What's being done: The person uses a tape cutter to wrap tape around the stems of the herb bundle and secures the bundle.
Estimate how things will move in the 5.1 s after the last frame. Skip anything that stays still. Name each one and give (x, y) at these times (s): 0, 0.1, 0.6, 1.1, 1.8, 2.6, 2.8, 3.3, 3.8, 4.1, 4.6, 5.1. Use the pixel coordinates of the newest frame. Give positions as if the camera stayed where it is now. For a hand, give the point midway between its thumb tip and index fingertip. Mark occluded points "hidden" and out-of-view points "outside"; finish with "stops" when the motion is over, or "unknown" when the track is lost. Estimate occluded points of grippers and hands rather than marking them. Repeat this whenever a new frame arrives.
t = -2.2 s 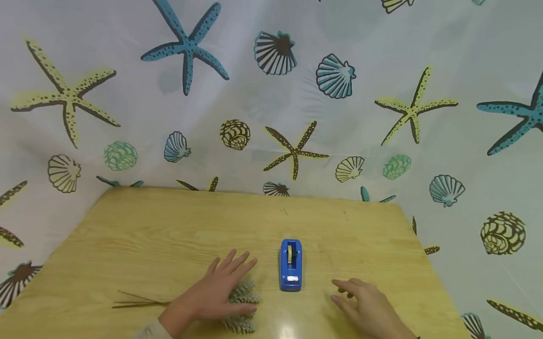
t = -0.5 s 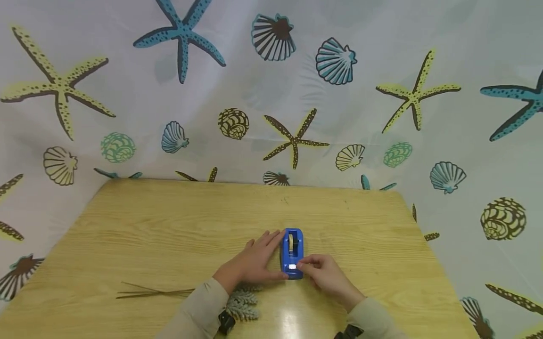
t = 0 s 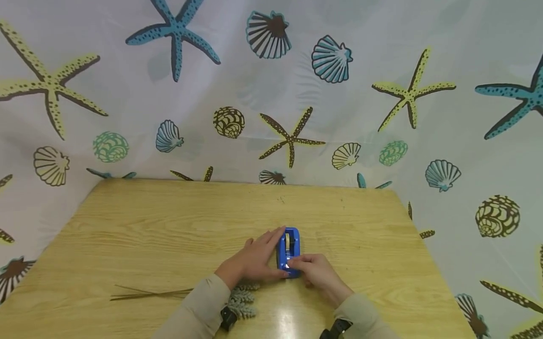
strip of clear tape: hidden hidden (290, 258) (290, 259) (290, 262) (290, 266) (291, 267) (292, 270) (292, 271) (292, 273) (292, 276) (291, 279)
right hand: (272, 252) (271, 253) (272, 253) (273, 255) (275, 260) (276, 266) (276, 267) (276, 271) (277, 273) (277, 275) (276, 277) (275, 280)

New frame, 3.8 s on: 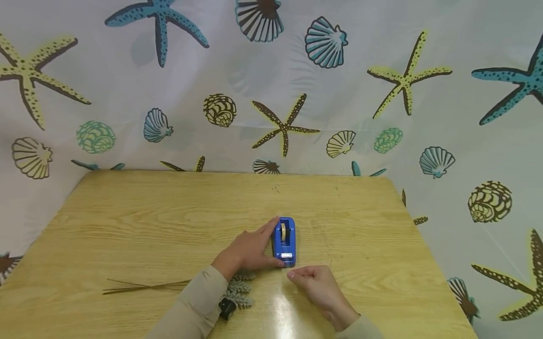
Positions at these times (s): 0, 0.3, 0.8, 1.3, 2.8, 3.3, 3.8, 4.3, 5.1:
strip of clear tape: (287, 262) (287, 263) (287, 266) (286, 269) (286, 273) (286, 275) (285, 278) (286, 278) (289, 278)
right hand: (272, 264) (272, 265) (271, 268) (270, 271) (271, 278) (271, 282) (271, 284) (270, 286) (275, 285)

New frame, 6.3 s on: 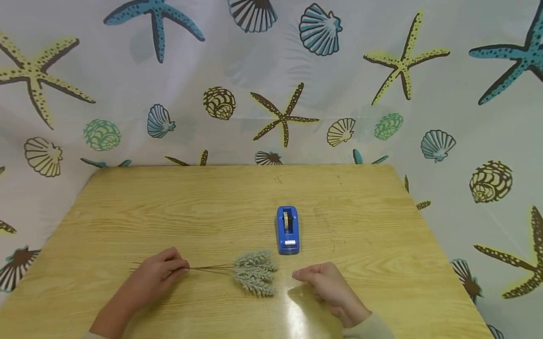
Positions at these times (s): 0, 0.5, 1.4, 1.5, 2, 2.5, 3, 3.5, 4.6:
dried herb bundle with thin stems: (232, 269) (252, 275) (280, 270) (282, 270) (297, 270) (307, 268) (313, 267) (314, 267) (318, 268)
left hand: (185, 260) (203, 264) (231, 258) (234, 258) (251, 258) (258, 258) (263, 258) (265, 259) (272, 264)

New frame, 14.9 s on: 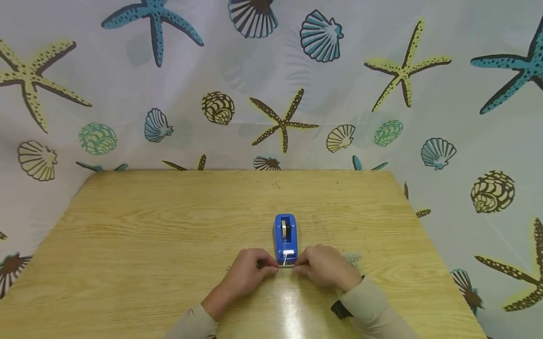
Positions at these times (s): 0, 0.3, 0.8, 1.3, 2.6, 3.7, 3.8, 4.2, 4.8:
left hand: (263, 258) (264, 258) (263, 257) (264, 256) (262, 253) (262, 250) (262, 250) (261, 249) (268, 236)
right hand: (279, 260) (279, 260) (278, 258) (277, 256) (277, 255) (280, 253) (279, 253) (279, 251) (273, 251)

